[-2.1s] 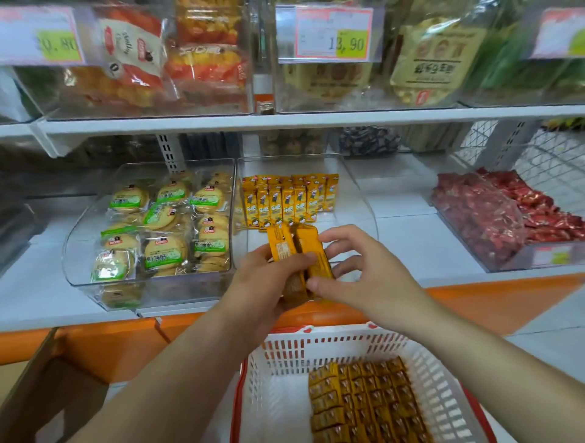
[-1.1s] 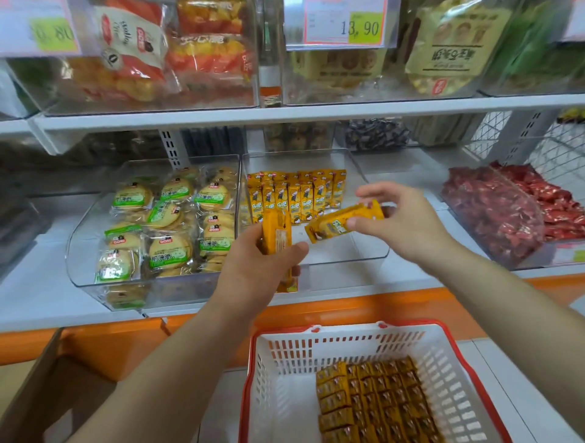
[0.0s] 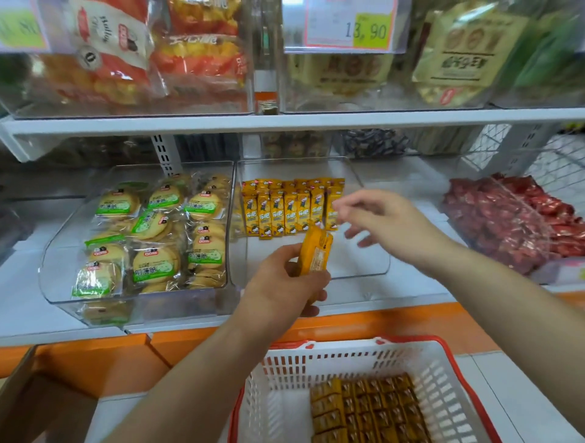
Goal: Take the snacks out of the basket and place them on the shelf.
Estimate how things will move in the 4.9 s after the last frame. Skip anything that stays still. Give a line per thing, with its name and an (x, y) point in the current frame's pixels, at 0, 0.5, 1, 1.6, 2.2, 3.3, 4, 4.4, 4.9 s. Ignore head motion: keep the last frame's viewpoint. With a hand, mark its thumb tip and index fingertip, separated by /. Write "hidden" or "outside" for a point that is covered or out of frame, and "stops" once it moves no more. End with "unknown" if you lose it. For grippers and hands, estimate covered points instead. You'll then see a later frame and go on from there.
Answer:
yellow snack packet: (315, 256) (378, 274) (380, 268) (361, 192) (330, 194) hidden (332, 213) stops
left hand: (328, 270)/(319, 249) (384, 294)/(375, 279) (394, 251)/(372, 233) (317, 199)/(308, 181) (313, 200)/(308, 184) (338, 215)/(338, 179) (334, 324)/(326, 305) (341, 425)/(328, 408) (341, 395)/(319, 385)
right hand: (336, 212)/(331, 214) (413, 271)/(404, 250) (409, 264)/(412, 276) (369, 195)/(373, 175) (331, 187)/(324, 173) (349, 218)/(352, 194) (368, 252)/(373, 237) (377, 366)/(373, 359) (355, 410)/(351, 389)

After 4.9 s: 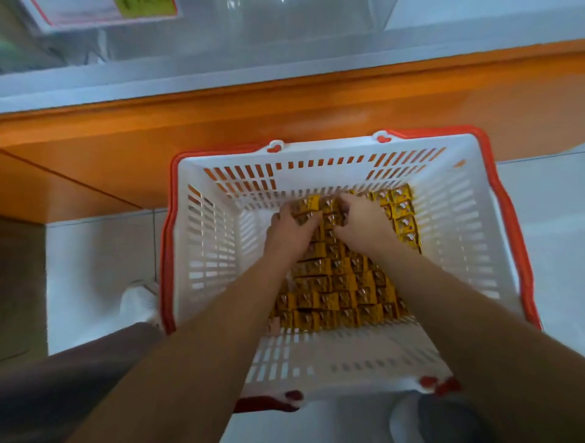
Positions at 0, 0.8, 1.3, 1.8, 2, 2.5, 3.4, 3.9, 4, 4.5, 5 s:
yellow snack packet: (311, 204) (296, 201) (284, 208) (288, 206) (303, 202) (285, 208) hidden hidden hidden (264, 132) (81, 32)
left hand: (320, 211)/(296, 202) (303, 202)/(286, 199) (287, 207)/(275, 197) (289, 216)/(277, 199) (305, 209)/(278, 197) (293, 207)/(274, 198) unknown
right hand: (336, 225)/(333, 205) (311, 213)/(323, 195) (318, 206)/(326, 192) (324, 202)/(331, 192) (329, 202)/(334, 192) (329, 207)/(332, 190) (507, 151)/(538, 101) (497, 60)/(519, 60) (479, 46)/(477, 37) (392, 55)/outside unknown

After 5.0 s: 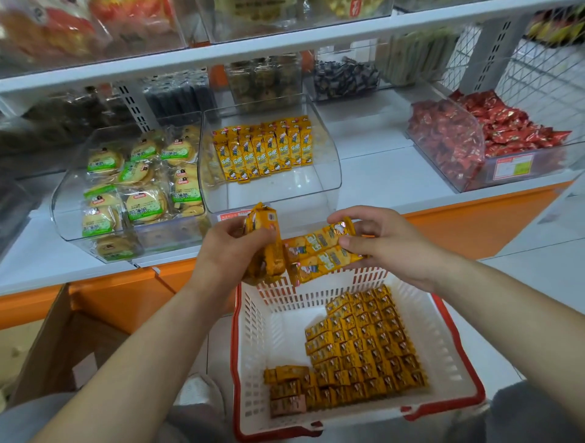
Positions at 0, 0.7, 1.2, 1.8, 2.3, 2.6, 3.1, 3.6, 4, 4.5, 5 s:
yellow snack packet: (320, 241) (342, 200) (328, 212) (322, 228) (223, 156) (214, 159) (197, 161) stops
yellow snack packet: (324, 263) (339, 222) (310, 231) (298, 235) (177, 194) (164, 194) (172, 194) (225, 197) (232, 160) (237, 166) (236, 163)
yellow snack packet: (271, 239) (284, 256) (289, 237) (278, 235) (161, 199) (154, 200) (164, 199) (212, 200) (174, 203) (168, 211) (186, 209)
yellow snack packet: (258, 245) (267, 257) (266, 240) (254, 229) (132, 196) (130, 197) (140, 195) (188, 193) (150, 198) (144, 207) (164, 203)
left hand: (272, 230)/(267, 230) (296, 246)/(286, 240) (311, 227)/(291, 217) (297, 227)/(273, 209) (176, 180)/(157, 173) (167, 185)/(144, 176) (174, 179)/(150, 175) (221, 184)/(209, 175) (182, 183)/(170, 182) (172, 191)/(157, 190) (191, 189)/(174, 188)
right hand: (338, 241)/(326, 223) (362, 208)/(360, 193) (322, 244)/(324, 211) (320, 220)/(316, 236) (238, 161)/(247, 134) (226, 167)/(230, 141) (219, 148)/(232, 128) (225, 196)/(223, 157) (237, 173)/(239, 145) (239, 169)/(238, 145) (237, 163)/(236, 140)

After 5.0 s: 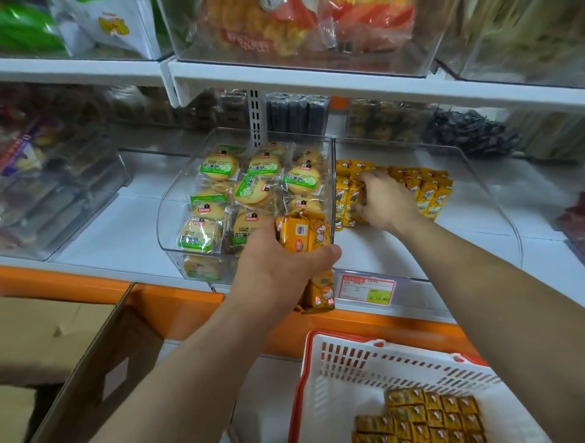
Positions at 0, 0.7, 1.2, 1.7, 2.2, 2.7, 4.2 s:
yellow snack packet: (321, 265) (373, 268) (412, 251) (378, 206) (367, 207) stops
yellow snack packet: (296, 248) (342, 264) (330, 269) (317, 266) (324, 265) (325, 270) (433, 234)
left hand: (339, 243)/(311, 232) (369, 252)/(372, 243) (369, 258)/(355, 264) (343, 259)/(330, 229) (346, 257)/(335, 229) (347, 260)/(333, 230) (399, 251)/(389, 237)
right hand: (352, 203)/(358, 177) (371, 275)/(379, 237) (401, 260)/(425, 213) (376, 213)/(388, 187) (369, 208)/(373, 186) (364, 217)/(368, 187) (463, 219)/(468, 206)

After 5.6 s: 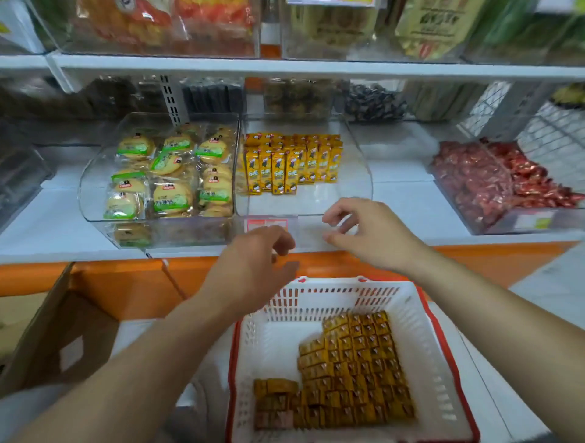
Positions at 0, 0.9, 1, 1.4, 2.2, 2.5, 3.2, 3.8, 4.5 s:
yellow snack packet: hidden (310, 348) (310, 348) (311, 348) (344, 278) (392, 263) (364, 263) (352, 240) (307, 170)
yellow snack packet: hidden hidden hidden hidden hidden hidden (335, 259) (307, 227) (257, 207)
yellow snack packet: hidden hidden hidden hidden hidden (341, 315) (320, 292) (283, 236) (236, 213)
yellow snack packet: (276, 386) (276, 386) (291, 389) (295, 388) (319, 314) (341, 282) (307, 266) (271, 225) (220, 203)
left hand: (297, 262)/(294, 247) (298, 385)/(279, 373) (300, 385)/(279, 382) (307, 387)/(290, 379) (333, 295)/(331, 299) (351, 289)/(351, 286) (342, 262)/(329, 253) (313, 230)/(300, 207) (263, 206)/(246, 187)
right hand: (324, 236)/(325, 225) (310, 359)/(310, 336) (310, 362)/(310, 340) (312, 361)/(313, 338) (343, 286)/(346, 276) (391, 269)/(390, 275) (341, 281)/(350, 257) (345, 244)/(354, 195) (312, 169)/(305, 153)

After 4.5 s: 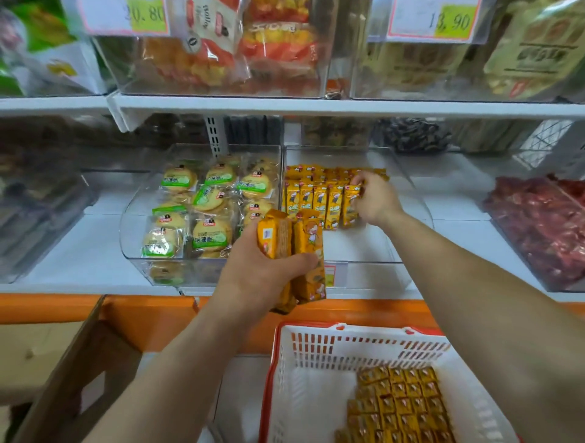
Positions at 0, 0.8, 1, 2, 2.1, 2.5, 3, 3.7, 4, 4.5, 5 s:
yellow snack packet: (310, 256) (363, 275) (386, 293) (365, 196) (362, 201) (360, 208) stops
yellow snack packet: (286, 261) (337, 283) (360, 299) (321, 275) (318, 276) (333, 282) (365, 305) (423, 306) (413, 293) (410, 303) (409, 211)
yellow snack packet: (271, 251) (323, 274) (346, 287) (301, 259) (299, 260) (315, 265) (346, 284) (370, 320) (352, 303) (348, 293) (346, 302)
left hand: (318, 256)/(297, 231) (373, 281)/(360, 257) (413, 299)/(378, 266) (335, 260)/(322, 235) (332, 263)/(320, 237) (344, 275)/(333, 251) (380, 295)/(371, 274) (407, 308)/(400, 296) (390, 301)/(378, 283) (388, 293)/(372, 271) (366, 285)/(363, 276)
right hand: (356, 204)/(350, 187) (373, 308)/(378, 245) (387, 326)/(401, 237) (369, 192)/(366, 175) (369, 197)/(363, 180) (360, 209)/(363, 188) (390, 288)/(384, 264) (439, 288)/(439, 274) (439, 291)/(426, 263) (437, 309)/(423, 291) (417, 211)/(415, 190)

